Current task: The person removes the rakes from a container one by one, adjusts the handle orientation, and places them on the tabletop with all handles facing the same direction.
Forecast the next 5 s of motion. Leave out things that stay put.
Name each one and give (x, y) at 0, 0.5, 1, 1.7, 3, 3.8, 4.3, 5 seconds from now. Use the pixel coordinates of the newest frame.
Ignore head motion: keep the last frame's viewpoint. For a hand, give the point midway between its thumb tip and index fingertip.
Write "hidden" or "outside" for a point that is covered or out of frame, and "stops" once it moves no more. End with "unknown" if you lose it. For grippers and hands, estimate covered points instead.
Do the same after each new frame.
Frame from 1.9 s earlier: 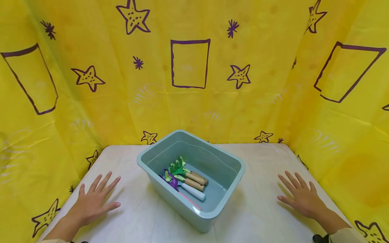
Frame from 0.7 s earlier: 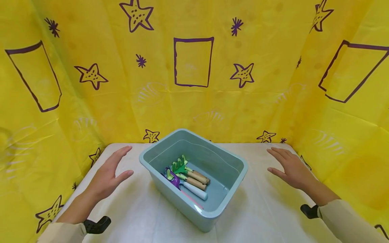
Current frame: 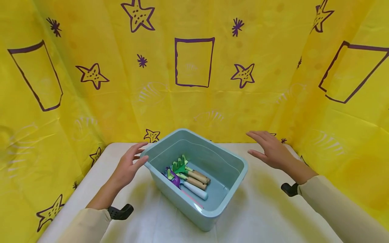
dark green rake with wooden handle: (191, 173) (191, 173) (191, 173) (191, 173) (191, 173) (190, 173) (189, 168) (192, 142)
right hand: (247, 145) (227, 139) (207, 141) (189, 146) (183, 173) (189, 179) (186, 171) (192, 148)

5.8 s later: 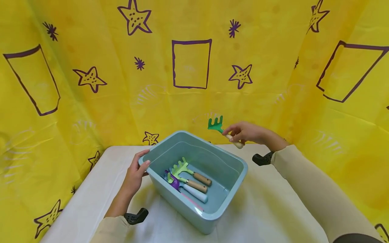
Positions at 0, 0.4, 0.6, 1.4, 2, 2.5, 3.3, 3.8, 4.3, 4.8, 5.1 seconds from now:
dark green rake with wooden handle: (226, 133) (241, 141) (246, 150) (251, 167) (250, 168) (250, 168) (246, 160) (245, 158) (242, 156) stops
right hand: (225, 139) (239, 146) (245, 155) (247, 174) (249, 175) (253, 180) (248, 170) (247, 167) (249, 151) (239, 132) (228, 127)

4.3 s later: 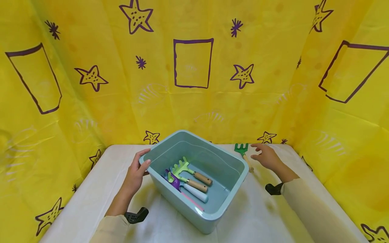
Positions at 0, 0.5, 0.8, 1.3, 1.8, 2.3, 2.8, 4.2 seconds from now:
right hand: (250, 152) (240, 132) (229, 127) (204, 131) (187, 140) (178, 154) (177, 171) (188, 190)

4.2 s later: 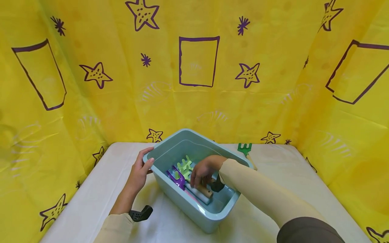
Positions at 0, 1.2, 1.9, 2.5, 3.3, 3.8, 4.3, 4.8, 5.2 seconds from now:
light green rake with wooden handle: (194, 184) (200, 164) (203, 159) (202, 161) (207, 143) (221, 135) (240, 137) (257, 148) (265, 156)
right hand: (191, 189) (198, 168) (204, 164) (202, 163) (210, 145) (226, 137) (245, 138) (260, 149) (268, 158)

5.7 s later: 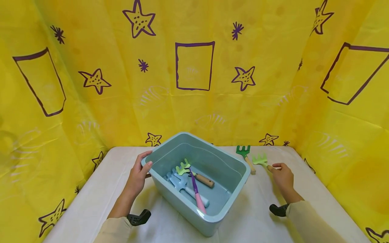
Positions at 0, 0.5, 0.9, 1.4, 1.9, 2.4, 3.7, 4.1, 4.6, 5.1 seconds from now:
light green rake with wooden handle: (268, 167) (267, 170) (267, 169) (266, 166) (263, 161) (263, 159) (255, 160) stops
right hand: (271, 168) (271, 173) (276, 182) (273, 179) (271, 172) (271, 170) (243, 123) (219, 123) (197, 137) (184, 156)

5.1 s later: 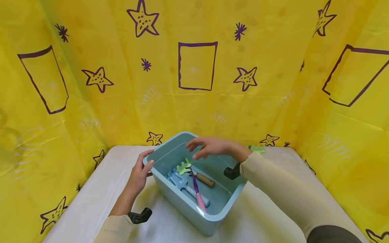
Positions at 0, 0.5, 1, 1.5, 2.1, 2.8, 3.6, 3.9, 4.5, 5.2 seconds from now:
purple rake with pink handle: (198, 191) (198, 191) (198, 191) (198, 195) (200, 182) (200, 161) (223, 137) (235, 138) (255, 151) (277, 164)
right hand: (187, 154) (181, 176) (182, 190) (186, 199) (190, 187) (201, 163) (226, 140) (237, 141) (257, 152) (280, 166)

